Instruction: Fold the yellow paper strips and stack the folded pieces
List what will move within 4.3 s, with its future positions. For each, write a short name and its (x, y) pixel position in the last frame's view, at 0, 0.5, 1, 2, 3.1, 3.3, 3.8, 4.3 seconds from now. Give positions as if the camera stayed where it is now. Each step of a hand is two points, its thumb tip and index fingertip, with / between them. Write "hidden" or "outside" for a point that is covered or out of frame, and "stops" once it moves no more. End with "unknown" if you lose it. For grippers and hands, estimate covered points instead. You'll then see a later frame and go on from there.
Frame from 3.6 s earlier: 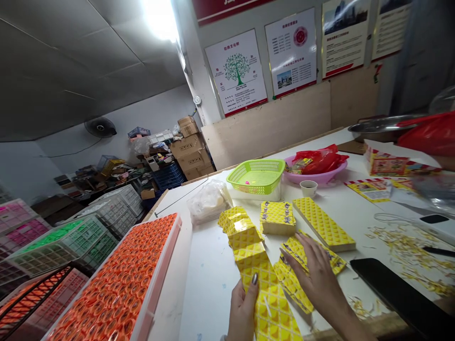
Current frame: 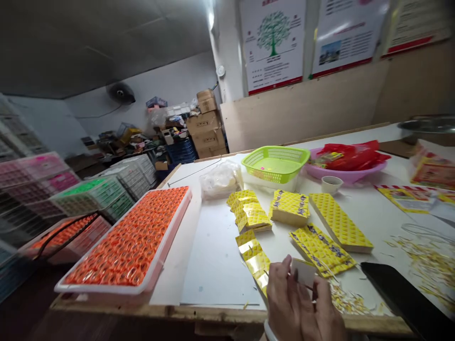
yellow patterned paper strip: (255, 261) (245, 257) (270, 275) (268, 273) (266, 279) (264, 278) (259, 275) (259, 269)
yellow printed paper strip with grey back: (303, 280) (313, 279) (291, 263) (285, 264) (294, 268) (295, 266) (293, 270) (292, 278)
left hand: (288, 278)/(285, 258) (281, 274)/(272, 258) (284, 277)/(282, 279) (286, 284)/(281, 269) (281, 266)/(283, 269) (281, 267)/(281, 267) (277, 268)/(279, 253) (277, 268)/(282, 246)
right hand: (300, 282)/(299, 278) (307, 268)/(309, 268) (285, 250)/(293, 260) (286, 267)/(289, 267) (285, 259)/(297, 268) (287, 261)/(297, 268) (290, 265)/(296, 268) (284, 270)/(295, 281)

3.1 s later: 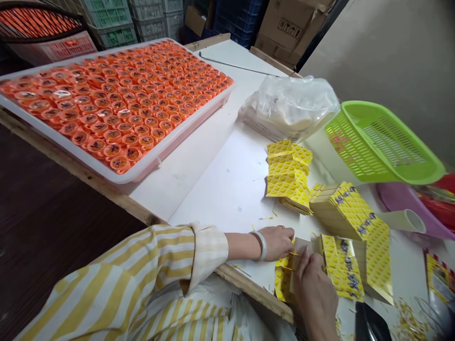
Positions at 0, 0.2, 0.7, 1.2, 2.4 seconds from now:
yellow patterned paper strip: (284, 273) (283, 270) (283, 268) (290, 266) (299, 267)
yellow printed paper strip with grey back: (298, 260) (299, 258) (296, 260) (295, 270) (296, 266)
left hand: (290, 253)/(287, 253) (290, 254)/(285, 250) (287, 253)/(297, 242) (286, 253)/(308, 242) (289, 267)/(311, 246)
right hand: (301, 253)/(302, 263) (298, 252)/(301, 262) (295, 254)/(298, 260) (298, 266)/(298, 278) (289, 284)/(284, 285)

